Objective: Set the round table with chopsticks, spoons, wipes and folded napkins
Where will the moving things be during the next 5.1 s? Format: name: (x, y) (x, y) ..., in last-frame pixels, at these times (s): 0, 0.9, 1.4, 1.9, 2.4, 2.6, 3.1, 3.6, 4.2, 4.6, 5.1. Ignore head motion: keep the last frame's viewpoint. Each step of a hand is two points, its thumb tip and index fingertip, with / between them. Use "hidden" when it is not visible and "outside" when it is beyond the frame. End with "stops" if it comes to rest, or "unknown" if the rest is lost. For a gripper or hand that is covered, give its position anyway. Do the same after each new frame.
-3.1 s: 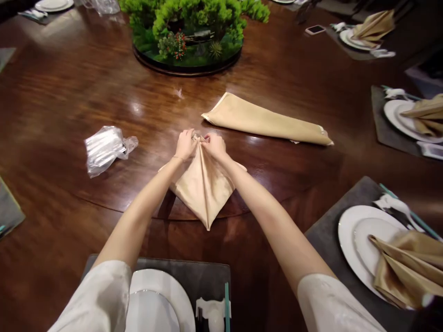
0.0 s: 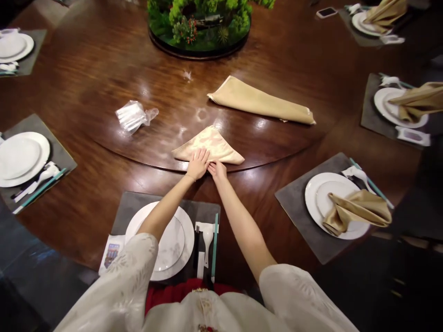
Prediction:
gold satin napkin: (209, 146) (209, 142) (212, 141) (212, 141) (211, 141) (211, 145) (214, 184) (222, 243) (223, 251) (221, 270) (225, 285)
left hand: (210, 162)/(210, 152) (196, 153)/(197, 146) (211, 155)/(214, 149) (217, 154)/(215, 158) (211, 155)/(201, 146) (213, 157)/(208, 152) (184, 183)/(197, 174) (180, 239)/(176, 236) (155, 321)/(165, 297) outside outside
right hand: (214, 160)/(212, 160) (212, 159)/(208, 158) (219, 157)/(220, 155) (219, 153)/(220, 153) (216, 152)/(221, 152) (210, 156)/(210, 156) (208, 207)/(214, 192) (220, 239)/(227, 222) (215, 260)/(230, 231) (211, 287)/(224, 253) (204, 310)/(216, 271)

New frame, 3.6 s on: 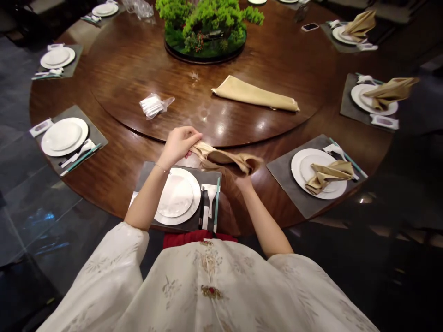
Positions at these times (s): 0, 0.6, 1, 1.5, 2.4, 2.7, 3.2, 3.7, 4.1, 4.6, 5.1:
gold satin napkin: (225, 159) (225, 147) (224, 145) (226, 142) (223, 141) (234, 137) (212, 143) (207, 158) (207, 177) (205, 192) (202, 190)
left hand: (203, 137)/(199, 141) (192, 166)/(196, 160) (195, 171)/(193, 174) (193, 180)/(200, 177) (185, 176)/(186, 157) (184, 169)/(186, 166) (189, 174)/(190, 169) (197, 178)/(192, 172) (187, 181)/(188, 169) (180, 189)/(187, 179) (182, 190)/(180, 177)
right hand: (224, 167)/(228, 159) (220, 167)/(230, 157) (219, 172)/(226, 161) (215, 174)/(221, 163) (215, 176)/(221, 166) (218, 170)/(223, 163) (207, 181)/(212, 165) (207, 184)/(206, 158) (236, 175)/(217, 160) (214, 165)/(217, 171) (212, 185)/(214, 179)

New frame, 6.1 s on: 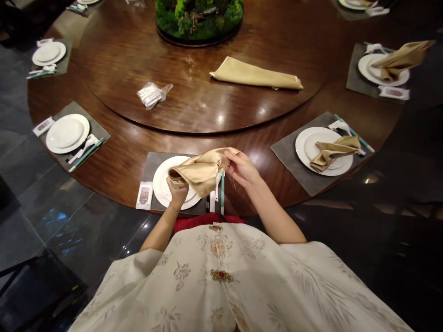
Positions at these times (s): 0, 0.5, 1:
gold satin napkin: (199, 172) (189, 150) (192, 163)
left hand: (195, 175)/(190, 169) (182, 166)/(179, 168) (185, 186)/(181, 175)
right hand: (223, 152)/(221, 153) (211, 172)/(205, 164) (187, 182)/(191, 174)

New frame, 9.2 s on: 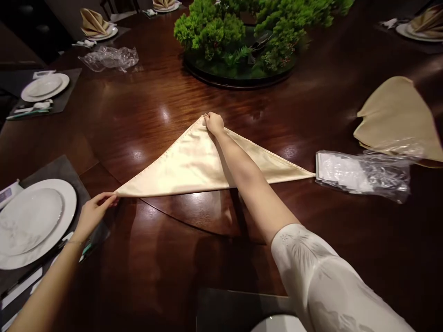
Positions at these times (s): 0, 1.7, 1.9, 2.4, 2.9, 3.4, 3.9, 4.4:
gold satin napkin: (204, 162) (218, 177) (220, 180) (223, 181) (220, 171) (220, 173) (219, 172) (219, 176)
left hand: (117, 197)/(117, 196) (126, 204)/(125, 203) (129, 211)/(126, 209) (149, 216)/(157, 205) (132, 191)/(134, 195) (157, 206)/(158, 188) (148, 199)/(158, 187) (140, 183)/(145, 171)
right hand: (205, 116)/(206, 120) (311, 212)/(319, 218) (316, 220)/(322, 220) (298, 224)/(286, 216) (302, 189)/(303, 193) (299, 190)/(301, 190) (298, 189)/(301, 188) (299, 191)/(297, 189)

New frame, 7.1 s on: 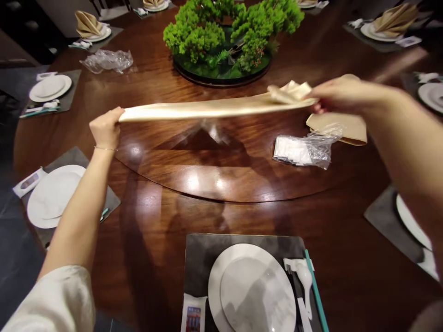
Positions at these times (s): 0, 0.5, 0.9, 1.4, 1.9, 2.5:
gold satin napkin: (220, 108) (211, 159) stops
left hand: (120, 121)/(126, 112) (153, 172)/(158, 161) (262, 189)/(267, 190) (259, 181)/(259, 183) (254, 180)/(256, 182) (247, 181)/(247, 179)
right hand: (298, 98)/(308, 114) (261, 185)/(268, 193) (264, 187)/(269, 194) (260, 193)/(255, 189) (254, 186)/(259, 185) (250, 192)/(247, 187)

